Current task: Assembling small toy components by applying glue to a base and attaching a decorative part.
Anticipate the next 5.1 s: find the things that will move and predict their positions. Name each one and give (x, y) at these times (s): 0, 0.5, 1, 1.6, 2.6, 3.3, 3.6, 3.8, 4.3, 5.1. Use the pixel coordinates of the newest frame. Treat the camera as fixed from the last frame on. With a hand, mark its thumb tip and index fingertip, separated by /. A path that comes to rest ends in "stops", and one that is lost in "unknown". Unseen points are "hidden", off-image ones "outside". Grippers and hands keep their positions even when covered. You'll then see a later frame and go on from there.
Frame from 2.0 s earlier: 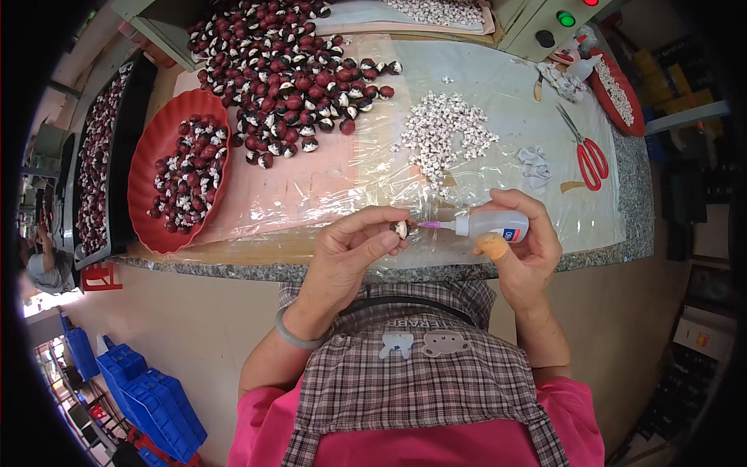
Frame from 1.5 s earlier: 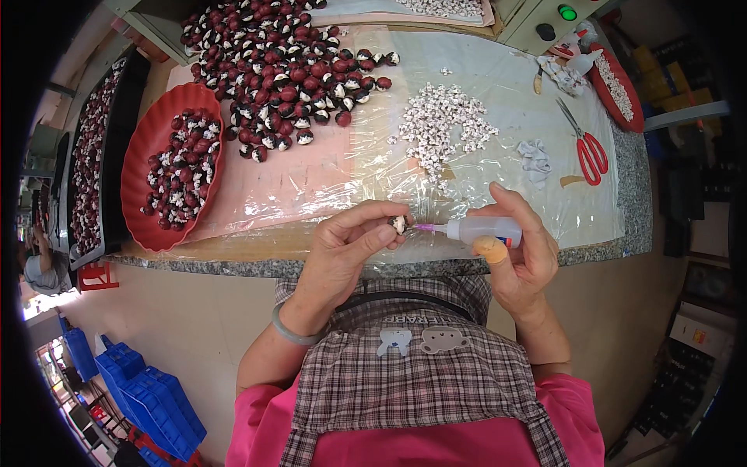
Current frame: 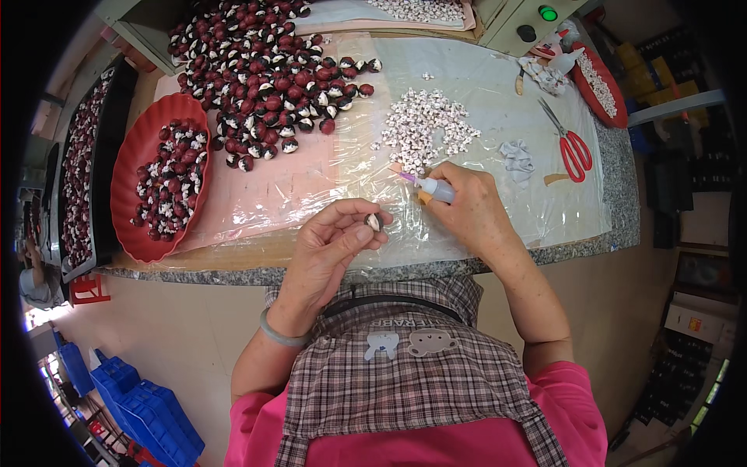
glue bottle with purple nozzle: (437, 189) (466, 216) (461, 232) (447, 252) (446, 242) (449, 244) (448, 250) (448, 249) (445, 244) (462, 241)
red, black and white toy base: (375, 222) (394, 232) (396, 236) (400, 242) (393, 239) (395, 241) (395, 244) (394, 242) (390, 236) hidden
red, black and white toy base: (289, 145) (289, 145) (289, 145) (289, 145) (289, 145) (289, 145) (289, 145) (289, 145) (289, 145) (335, 184)
small white decorative part: hidden (421, 227) (417, 233) (407, 241) (403, 238) (403, 240) (404, 244) (403, 242) (401, 237) hidden
left hand: (367, 228)/(375, 206) (392, 242)/(398, 215) (394, 244)/(399, 220) (397, 248)/(401, 227) (390, 249)/(392, 223) (393, 250)/(395, 228) (393, 252)/(397, 231) (393, 251)/(396, 230) (378, 242)/(386, 217) (292, 161)/(297, 141)
right hand: (427, 194)/(438, 183) (432, 226)/(430, 222) (427, 236)/(427, 231) (413, 247)/(418, 243) (411, 243)/(410, 230) (412, 247)/(411, 241) (409, 250)/(413, 244) (408, 249)/(415, 243) (408, 246)/(410, 234) (425, 245)/(428, 223)

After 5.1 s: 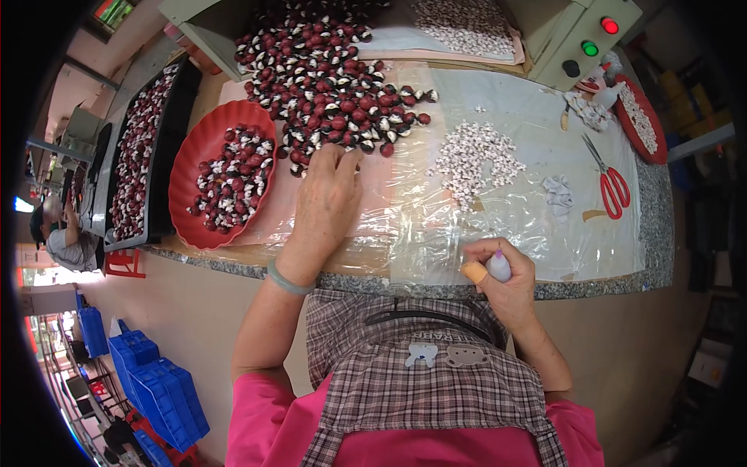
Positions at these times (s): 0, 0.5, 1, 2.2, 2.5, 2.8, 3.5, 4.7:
glue bottle with purple nozzle: (498, 266) (513, 246) (520, 251) (503, 265) (518, 255) (519, 227) (472, 224) (485, 251)
red, black and white toy base: (389, 204) (417, 233) (435, 250) (436, 255) (432, 253) (425, 253) (416, 260) (433, 254)
left hand: (350, 177)/(356, 160) (415, 236)/(414, 220) (428, 252)/(442, 234) (430, 253)/(446, 241) (423, 254)/(441, 238) (416, 257)/(433, 237) (404, 261)/(423, 240) (430, 258)/(443, 240)
right hand: (465, 267)/(469, 247) (507, 250)/(507, 224) (518, 254)/(530, 210) (491, 276)/(512, 230) (517, 260)/(523, 229) (514, 239)/(517, 211) (477, 223)/(467, 205) (453, 257)/(453, 251)

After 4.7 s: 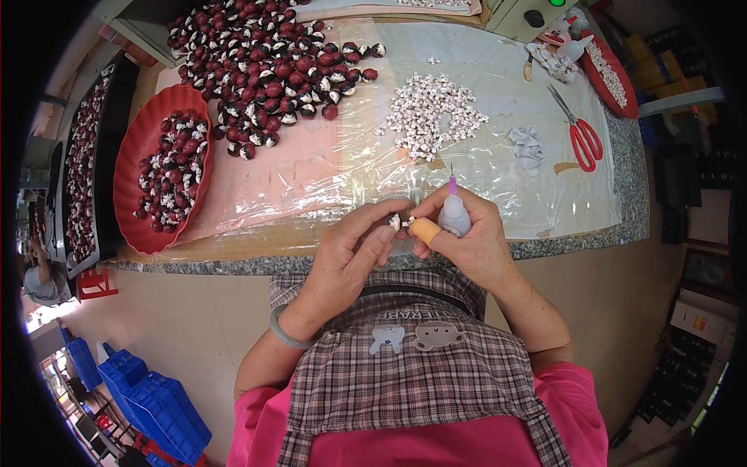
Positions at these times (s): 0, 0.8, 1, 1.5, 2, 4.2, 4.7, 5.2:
glue bottle with purple nozzle: (454, 214) (451, 218) (469, 213) (470, 218) (472, 204) (482, 171) (452, 176) (448, 179)
red, black and white toy base: (329, 111) (329, 111) (329, 111) (334, 114) (375, 195) (375, 214) (369, 220) (369, 221)
small white decorative part: (407, 222) (390, 212) hidden hidden hidden hidden hidden hidden
left hand: (391, 228)/(404, 206) (377, 220)/(388, 204) (328, 154)/(330, 153) (339, 121)/(329, 102) (365, 196)/(384, 179) (365, 214)/(380, 192) (357, 220)/(375, 201) (359, 223)/(376, 202)
right hand: (418, 224)/(417, 217) (417, 222)/(412, 201) (432, 219)/(426, 198) (436, 224)/(435, 201) (459, 211)/(456, 182) (470, 181)/(474, 154) (441, 181)/(440, 163) (441, 186)/(438, 167)

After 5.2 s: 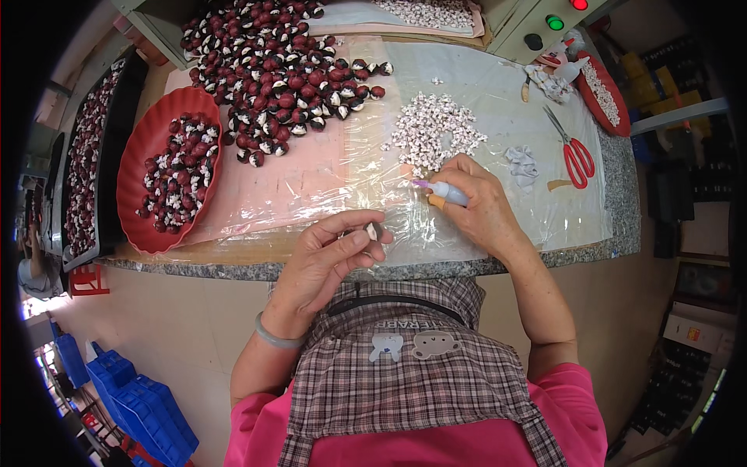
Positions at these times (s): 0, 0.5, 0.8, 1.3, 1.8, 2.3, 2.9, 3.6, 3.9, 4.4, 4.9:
glue bottle with purple nozzle: (448, 194) (453, 229) (448, 236) (446, 247) (449, 252) (441, 236) (461, 233) (459, 217) (471, 212) (471, 229) (463, 234)
red, black and white toy base: (373, 231) (388, 232) (390, 235) (393, 232) (398, 238) (380, 228) hidden hidden hidden hidden hidden
red, black and white toy base: (280, 148) (280, 148) (280, 148) (280, 148) (280, 148) (280, 148) (307, 170) (347, 202) (380, 224) (385, 228) (387, 229)
small white decorative part: hidden (404, 233) (402, 237) (401, 236) (404, 241) (389, 229) hidden hidden hidden hidden hidden
left hand: (364, 232)/(380, 214) (380, 234)/(393, 217) (387, 240)/(397, 221) (390, 238)/(395, 221) (396, 249)/(400, 227) (367, 231)/(372, 214) (271, 159)/(274, 141) (343, 205)/(345, 185) (369, 226)/(384, 207) (377, 230)/(388, 214) (378, 231)/(390, 215)
right hand: (441, 200)/(439, 183) (416, 237)/(412, 225) (414, 241)/(411, 233) (412, 245)/(413, 233) (413, 249)/(411, 238) (405, 239)/(403, 215) (427, 237)/(426, 221) (450, 226)/(447, 202) (463, 221)/(469, 182) (463, 235)/(476, 190) (452, 243)/(470, 194)

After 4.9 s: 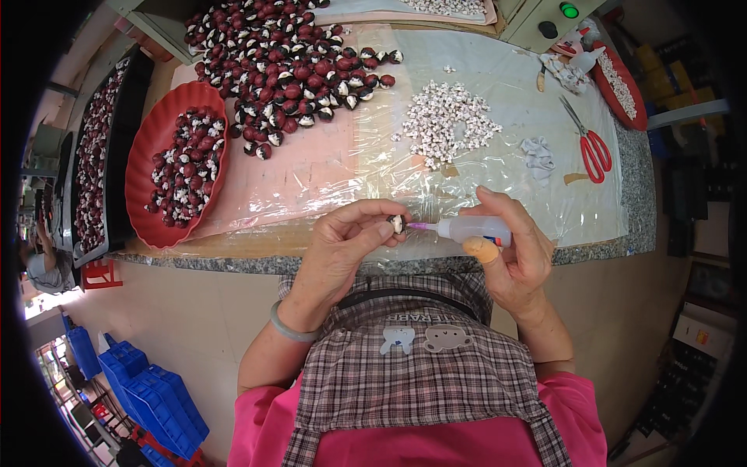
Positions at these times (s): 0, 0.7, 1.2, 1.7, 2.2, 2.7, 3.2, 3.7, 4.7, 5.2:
glue bottle with purple nozzle: (475, 230) (494, 190) (436, 171) (473, 180) (465, 213) (459, 225) (460, 235) (471, 232) (495, 208) (488, 224)
red, black and white toy base: (397, 223) (382, 220) (379, 221) (384, 220) (398, 222) (406, 225) (410, 226) hidden hidden hidden
small white decorative part: hidden hidden hidden (437, 192) (420, 218) (416, 223) (417, 226) hidden hidden hidden
left hand: (388, 224)/(400, 208) (371, 223)/(385, 203) (370, 224)/(384, 204) (380, 227)/(390, 204) (396, 231)/(400, 206) (404, 238)/(407, 213) (407, 233)/(411, 209) (315, 105)/(325, 87) (389, 220)/(401, 197) (393, 222)/(406, 202)
right hand: (464, 239)/(483, 188) (481, 204)/(491, 179) (431, 177)/(431, 158) (443, 192)/(441, 181) (432, 218)/(427, 212) (423, 227)/(425, 223) (425, 232)/(425, 220) (438, 233)/(434, 215) (480, 224)/(499, 173) (477, 233)/(495, 183)

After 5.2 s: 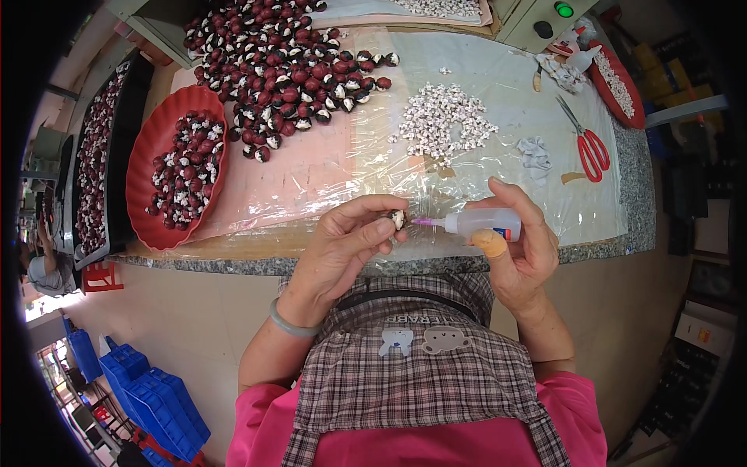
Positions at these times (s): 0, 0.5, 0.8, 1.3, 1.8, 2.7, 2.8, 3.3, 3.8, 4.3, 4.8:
glue bottle with purple nozzle: (483, 223) (480, 226) (493, 218) (501, 172) (464, 169) (450, 235) (449, 232) (471, 223) (474, 220) (494, 203) (488, 221)
red, black and white toy base: hidden hidden hidden hidden hidden hidden hidden hidden (350, 113) (398, 214) (401, 219)
left hand: (390, 223)/(403, 203) (392, 224)/(405, 204) (388, 224)/(402, 204) (377, 219)/(390, 203) (377, 221)/(387, 201) (398, 234)/(407, 210) (396, 231)/(406, 210) (329, 125)/(326, 112) (350, 123)/(346, 112) (387, 215)/(403, 199) (397, 222)/(408, 206)
right hand: (472, 232)/(490, 182) (469, 236)/(487, 187) (486, 225)/(500, 187) (474, 177)/(478, 162) (448, 174)/(455, 163) (414, 234)/(422, 226) (414, 231)/(421, 224) (441, 228)/(433, 208) (447, 228)/(457, 195) (482, 209)/(492, 179) (480, 228)/(496, 182)

